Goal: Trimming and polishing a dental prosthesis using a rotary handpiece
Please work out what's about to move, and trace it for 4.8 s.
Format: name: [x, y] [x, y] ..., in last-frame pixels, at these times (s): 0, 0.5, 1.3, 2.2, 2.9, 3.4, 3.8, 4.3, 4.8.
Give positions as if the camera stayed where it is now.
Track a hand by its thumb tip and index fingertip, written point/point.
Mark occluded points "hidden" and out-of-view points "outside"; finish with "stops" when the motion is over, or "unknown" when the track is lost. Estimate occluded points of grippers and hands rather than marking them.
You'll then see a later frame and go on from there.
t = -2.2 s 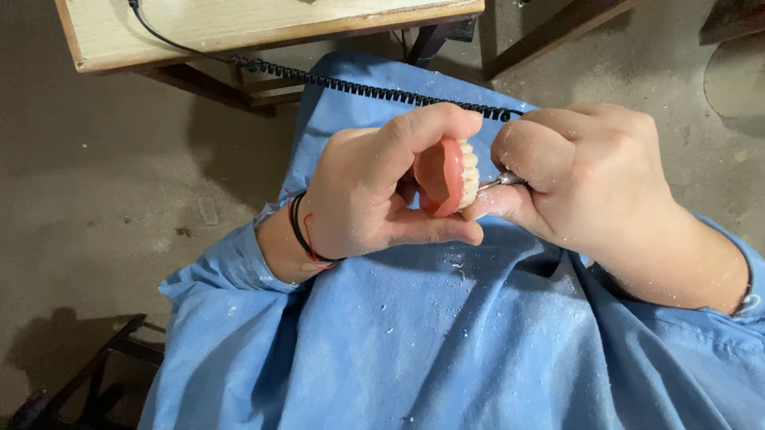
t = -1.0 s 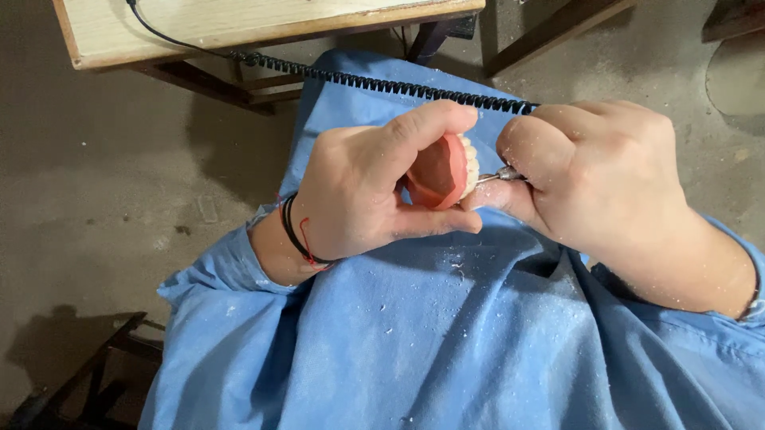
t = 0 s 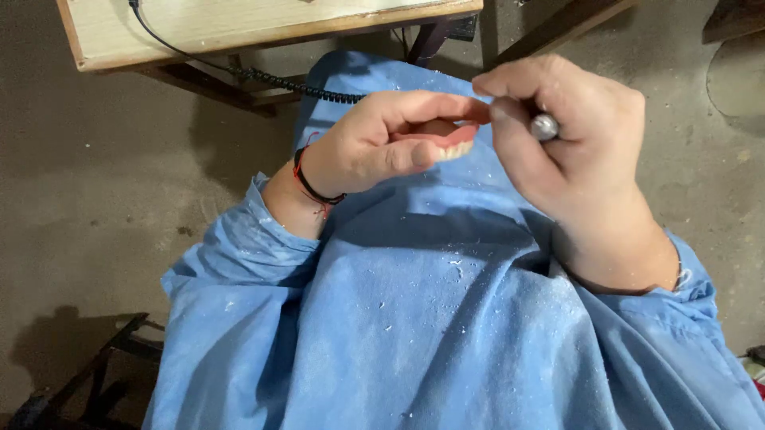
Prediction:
pink denture with white teeth: [447, 141] [448, 145] [419, 118] [436, 137] [422, 129] [418, 125] [419, 123] [431, 129] [425, 126]
rotary handpiece with coiled cord: [544, 127] [546, 164] [492, 168] [494, 153] [484, 152] stops
left hand: [436, 153]/[484, 106] [429, 191]/[482, 104] [425, 117]/[438, 81] [444, 138]/[456, 125] [432, 132]/[436, 106] [428, 133]/[426, 98] [425, 122]/[428, 94] [438, 115]/[451, 105] [433, 116]/[443, 99]
right hand: [493, 101]/[476, 102] [458, 166]/[474, 136] [428, 187]/[457, 151] [444, 191]/[546, 139] [448, 165]/[518, 148] [452, 161]/[503, 150] [456, 167]/[506, 152] [443, 171]/[536, 152] [442, 166]/[527, 148]

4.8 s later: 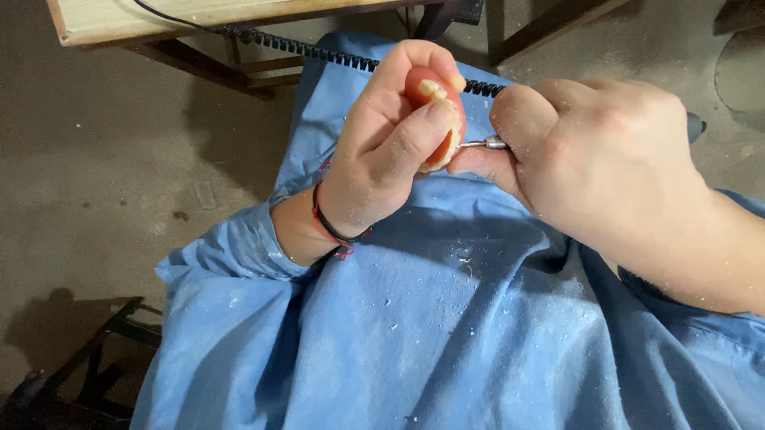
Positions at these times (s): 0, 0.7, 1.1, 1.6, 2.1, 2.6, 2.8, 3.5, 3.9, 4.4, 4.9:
pink denture with white teeth: [440, 117] [428, 107] [436, 101] [484, 137] [471, 147] [465, 161] [461, 161] [460, 164] [462, 164] stops
rotary handpiece with coiled cord: [496, 142] [483, 142] [508, 138] [571, 127] [553, 136] [529, 154] [522, 154] [517, 160] [521, 159] stops
left hand: [450, 106]/[460, 88] [435, 98]/[433, 71] [435, 102]/[435, 61] [467, 188]/[490, 68] [487, 195]/[491, 100] [480, 217]/[484, 125] [483, 213]/[484, 125] [478, 221]/[482, 132] [475, 223]/[485, 129] [470, 227]/[484, 130] [471, 229]/[487, 134]
right hand: [453, 159]/[543, 142] [456, 151]/[498, 143] [462, 174]/[487, 116] [491, 128]/[491, 103] [504, 169]/[553, 115] [484, 183]/[569, 151] [480, 182]/[561, 148] [479, 186]/[557, 156] [482, 189]/[566, 158] [484, 194]/[549, 158] [486, 197]/[550, 159]

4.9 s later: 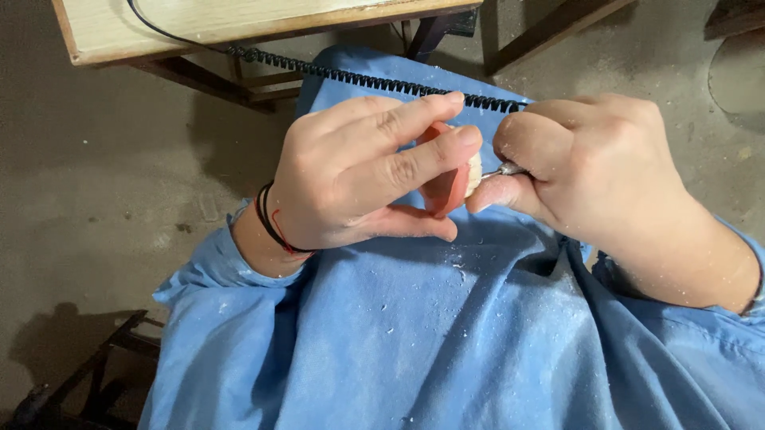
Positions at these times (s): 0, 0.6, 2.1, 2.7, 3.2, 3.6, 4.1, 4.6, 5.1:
pink denture with white teeth: [451, 174] [450, 169] [442, 167] [447, 166] [438, 123] [431, 128] stops
rotary handpiece with coiled cord: [510, 168] [511, 168] [502, 167] [507, 169] [525, 147] [504, 141] [494, 141] [488, 148] [485, 153]
left hand: [459, 232]/[469, 141] [461, 226]/[456, 123] [449, 224]/[459, 118] [460, 229]/[463, 113] [421, 153]/[445, 107] [426, 122]/[438, 133] [439, 124]/[436, 151] [433, 130]/[432, 142] [426, 131]/[432, 128]
right hand: [474, 201]/[535, 163] [477, 198]/[531, 160] [468, 189]/[539, 163] [481, 200]/[518, 159] [440, 170]/[472, 135] [456, 179]/[515, 123] [442, 177]/[546, 126] [443, 173]/[540, 145] [460, 161]/[515, 146]

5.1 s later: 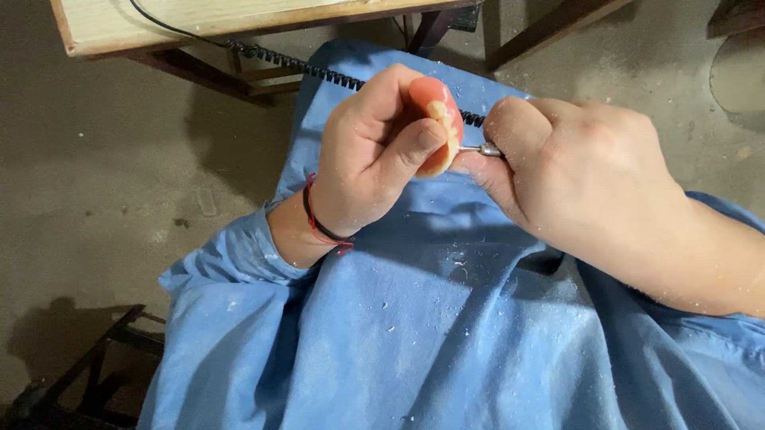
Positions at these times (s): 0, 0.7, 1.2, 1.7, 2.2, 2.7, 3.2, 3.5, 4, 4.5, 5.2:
pink denture with white teeth: [440, 125] [443, 124] [446, 124] [449, 126] [456, 134] [457, 145] [457, 149] [458, 150] [457, 151] [455, 146] [456, 145]
rotary handpiece with coiled cord: [491, 149] [495, 145] [497, 145] [539, 132] [545, 133] [514, 140] [516, 145] [526, 145] [516, 149] stops
left hand: [437, 125]/[440, 123] [440, 127]/[445, 123] [440, 124]/[448, 123] [454, 153]/[452, 110] [476, 189]/[481, 86] [473, 162]/[480, 98] [469, 183]/[481, 109] [477, 183]/[484, 105] [469, 185]/[481, 115] [464, 168]/[482, 108] [464, 176]/[478, 108]
right hand: [466, 157]/[522, 142] [463, 154]/[522, 144] [462, 161]/[519, 144] [457, 133]/[465, 109] [491, 144]/[512, 104] [475, 162]/[562, 143] [474, 170]/[554, 138] [480, 173]/[567, 144] [474, 175]/[563, 147] [472, 169]/[565, 145] [471, 167]/[564, 145]

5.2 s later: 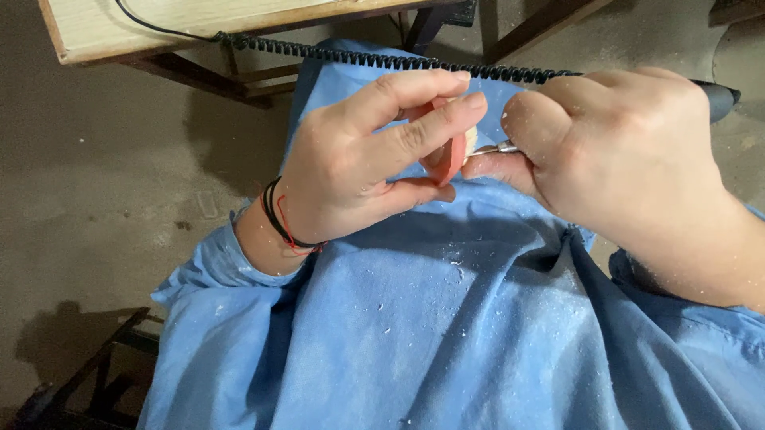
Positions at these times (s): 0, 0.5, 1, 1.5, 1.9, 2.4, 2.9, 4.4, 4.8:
pink denture with white teeth: [449, 146] [449, 146] [448, 146] [451, 148] [454, 151] [447, 151] [447, 153] [453, 161] [451, 161]
left hand: [459, 177]/[469, 108] [458, 179]/[469, 108] [460, 178]/[471, 111] [464, 175]/[474, 105] [477, 199]/[475, 112] [471, 194]/[469, 113] [467, 196]/[471, 112] [477, 220]/[475, 129] [472, 224]/[473, 128]
right hand: [465, 167]/[558, 143] [463, 169]/[552, 143] [466, 168]/[555, 143] [468, 176]/[560, 146] [470, 177]/[552, 153] [465, 175]/[540, 152] [464, 174]/[544, 153] [469, 192]/[538, 156] [471, 194]/[526, 155]

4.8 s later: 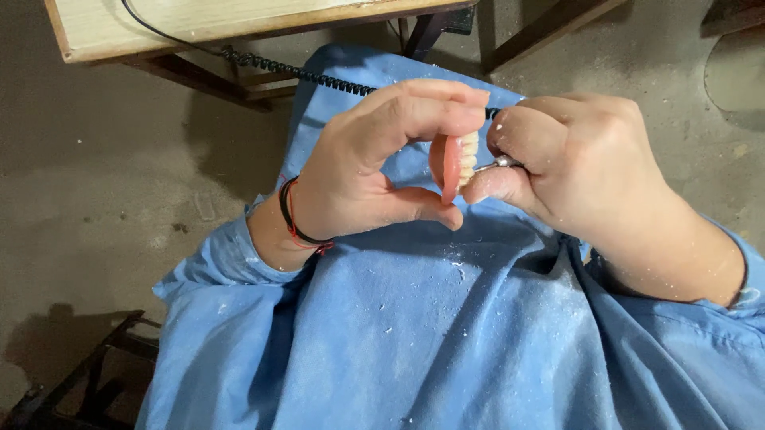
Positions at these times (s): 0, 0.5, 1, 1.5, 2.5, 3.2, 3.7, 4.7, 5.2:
pink denture with white teeth: [453, 160] [452, 161] [450, 163] [447, 154] [442, 149] [444, 150] [445, 153] [444, 150] [441, 145]
left hand: [472, 223]/[474, 127] [472, 222]/[467, 133] [473, 223]/[470, 134] [473, 218]/[467, 116] [465, 198]/[464, 106] [464, 200]/[463, 111] [465, 209]/[467, 110] stops
right hand: [471, 194]/[525, 157] [471, 193]/[512, 158] [469, 192]/[515, 160] [471, 198]/[520, 154] [461, 176]/[528, 158] [460, 176]/[531, 163] [462, 183]/[531, 161] [463, 186]/[535, 153] [455, 177]/[542, 151]

